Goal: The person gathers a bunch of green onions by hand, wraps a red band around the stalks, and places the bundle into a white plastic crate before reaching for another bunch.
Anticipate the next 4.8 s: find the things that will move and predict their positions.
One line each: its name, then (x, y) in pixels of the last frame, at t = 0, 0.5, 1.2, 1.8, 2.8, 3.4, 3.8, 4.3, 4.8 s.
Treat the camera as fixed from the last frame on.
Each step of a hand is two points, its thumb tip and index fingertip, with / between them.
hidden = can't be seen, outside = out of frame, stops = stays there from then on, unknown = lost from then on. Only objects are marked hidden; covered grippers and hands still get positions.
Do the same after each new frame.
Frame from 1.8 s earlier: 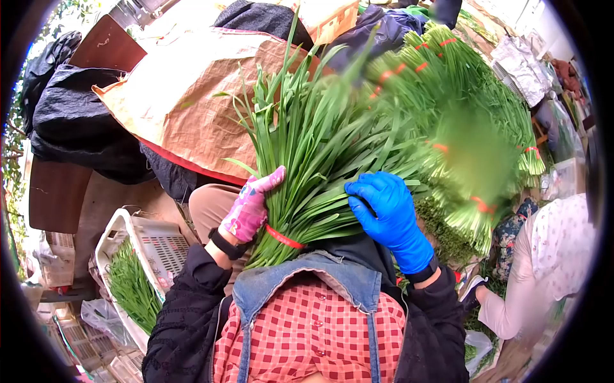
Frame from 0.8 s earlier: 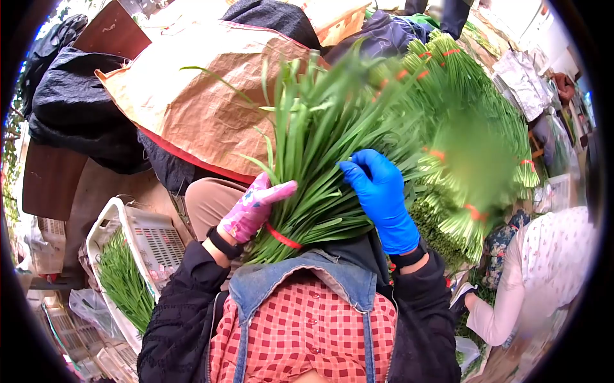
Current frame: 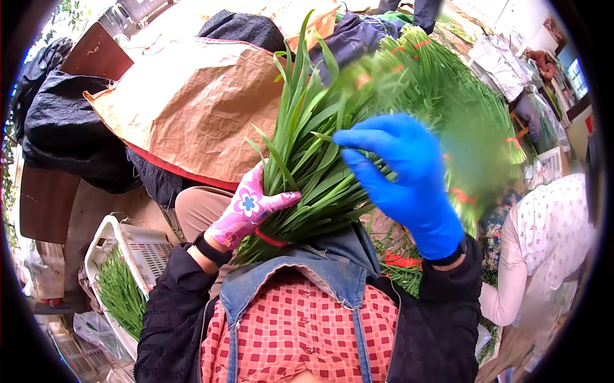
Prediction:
green onion bunch with red band: (312, 172) (310, 176) (361, 190) (349, 212) (332, 207) (274, 161) (193, 257) (130, 318) (122, 343)
left hand: (301, 194)/(293, 160) (300, 196)/(294, 164) (310, 217)/(346, 205) (316, 228)/(347, 226) (265, 233)/(275, 175) (218, 144)/(245, 127) (103, 237)/(141, 195) (121, 308)/(102, 294) (104, 349)/(91, 338)
right hand: (352, 147)/(351, 128) (330, 149)/(336, 138) (432, 170)/(427, 172) (431, 234)/(430, 220) (340, 234)/(341, 206) (437, 140)/(429, 111) (237, 239)/(202, 201) (146, 306)/(124, 254) (126, 314)/(102, 284)

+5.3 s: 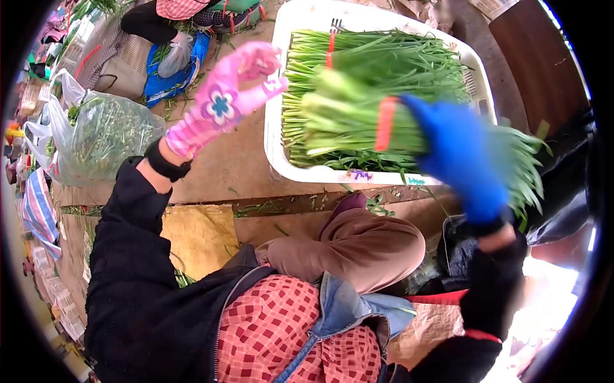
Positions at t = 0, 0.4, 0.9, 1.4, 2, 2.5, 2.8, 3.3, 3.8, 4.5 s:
green onion bunch with red band: (417, 132) (385, 148) (375, 151) (391, 148) (389, 115) hidden hidden hidden hidden hidden
green onion bunch with red band: hidden hidden hidden hidden hidden (342, 364) (342, 364) (338, 362) (343, 382) outside
left hand: (284, 82)/(280, 56) (330, 164)/(343, 116) (332, 164)/(343, 117) (401, 163)/(418, 132) (389, 132)/(413, 116) (416, 118)/(428, 92) (434, 162)/(446, 137) (453, 172)/(467, 146) (473, 214)/(484, 197) outside
right hand: (428, 143)/(407, 96) (365, 148)/(352, 127) (422, 165)/(421, 164) (420, 161)/(419, 161) (411, 336)/(411, 330) outside (352, 373)/(354, 375) (363, 355)/(367, 367) (364, 382)/outside outside

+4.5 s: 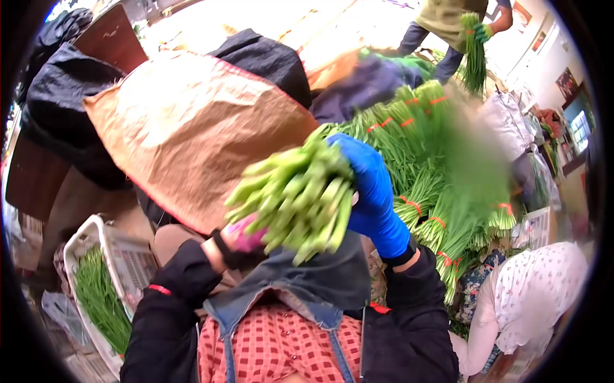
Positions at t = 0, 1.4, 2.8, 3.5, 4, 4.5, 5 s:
green onion bunch with red band: (312, 182) (291, 195) (294, 208) (287, 204) (287, 205) (284, 195) (287, 201)
left hand: (288, 200)/(319, 202) (272, 217)/(281, 200) (295, 234)/(293, 209) (279, 226)/(280, 208) (271, 221)/(276, 206) (265, 224)/(271, 209) (245, 224)/(259, 206)
right hand: (318, 191)/(335, 144) (327, 236)/(332, 215) (303, 213)/(314, 208) (371, 227)/(366, 220) (299, 236)/(307, 232) (288, 216)/(311, 205) (312, 215)/(313, 207)

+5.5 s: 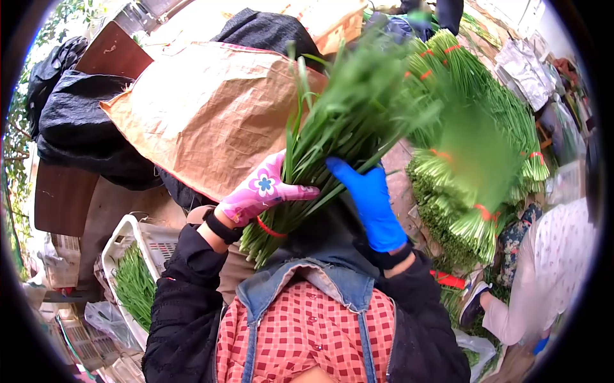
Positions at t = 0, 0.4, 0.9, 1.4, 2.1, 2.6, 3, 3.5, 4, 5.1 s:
green onion bunch with red band: (326, 148) (313, 161) (330, 162) (324, 164) (321, 174) (338, 167) (356, 176) (363, 189) (359, 203) (285, 205)
left hand: (317, 187)/(319, 154) (296, 182)/(301, 160) (310, 190)/(317, 167) (301, 177)/(306, 164) (314, 183)/(313, 163) (325, 188)/(318, 160) (325, 229)/(341, 192) (336, 235)/(354, 201) (343, 221)/(340, 193) (256, 183)/(284, 183)
right hand: (333, 159)/(352, 127) (347, 173)/(356, 154) (360, 177)/(363, 160) (409, 169)/(433, 150) (365, 207)/(368, 201) (325, 206)/(329, 202) (420, 214)/(421, 211) (356, 203)/(369, 206) (367, 240)/(369, 221) (325, 206)/(299, 88)

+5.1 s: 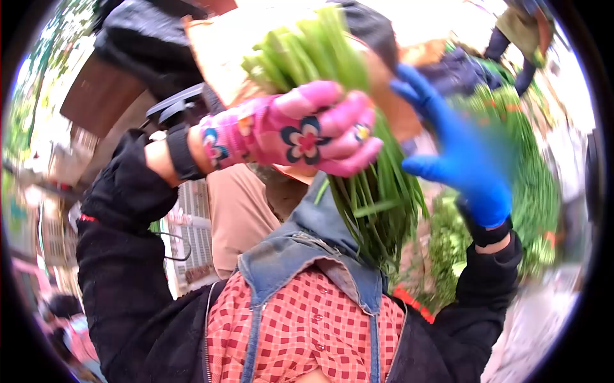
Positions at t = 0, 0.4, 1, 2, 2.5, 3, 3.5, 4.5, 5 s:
green onion bunch with red band: (355, 158) (242, 131) (116, 172) (96, 241) (123, 219) stops
left hand: (340, 127)/(372, 133) (210, 127)/(163, 78) (115, 145)/(116, 132) (92, 226)/(78, 219) (126, 205)/(115, 198) (105, 194)/(102, 196) (162, 206)/(147, 203) (164, 210)/(162, 207) (165, 206)/(150, 202)
right hand: (398, 166)/(406, 69) (316, 110)/(309, 95) (161, 154)/(148, 111) (149, 182)/(149, 174) (152, 182)/(151, 175) (151, 180)/(152, 176) (146, 177)/(144, 176) (122, 213)/(124, 217) (144, 159)/(150, 162)

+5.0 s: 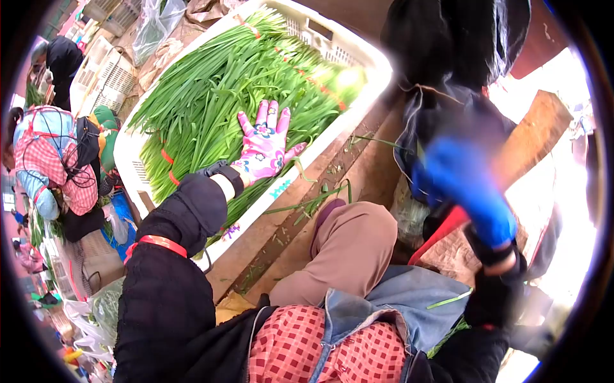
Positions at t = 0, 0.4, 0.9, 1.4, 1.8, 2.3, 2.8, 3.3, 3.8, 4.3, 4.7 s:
green onion bunch with red band: hidden hidden hidden hidden hidden (456, 330) (456, 330) (459, 326) (459, 328) (496, 335) (504, 354)
left hand: (299, 142)/(283, 107) (297, 142)/(281, 105) (298, 143)/(282, 106) (298, 142)/(282, 105) (284, 141)/(279, 107) (410, 164)/(414, 122) (456, 281)/(474, 260) (459, 257)/(465, 243) (456, 262)/(459, 251) (502, 310)/(482, 307) (515, 337)/(495, 346)
right hand: (425, 161)/(421, 170) (378, 107)/(376, 106) (331, 96)/(329, 89) (369, 68)/(377, 70) (479, 295)/(478, 293) (411, 374)/(407, 376) (455, 344)/(459, 345) (468, 313)/(480, 319) (470, 320)/(474, 325) (493, 339)/(507, 342) (495, 364)/(506, 365)

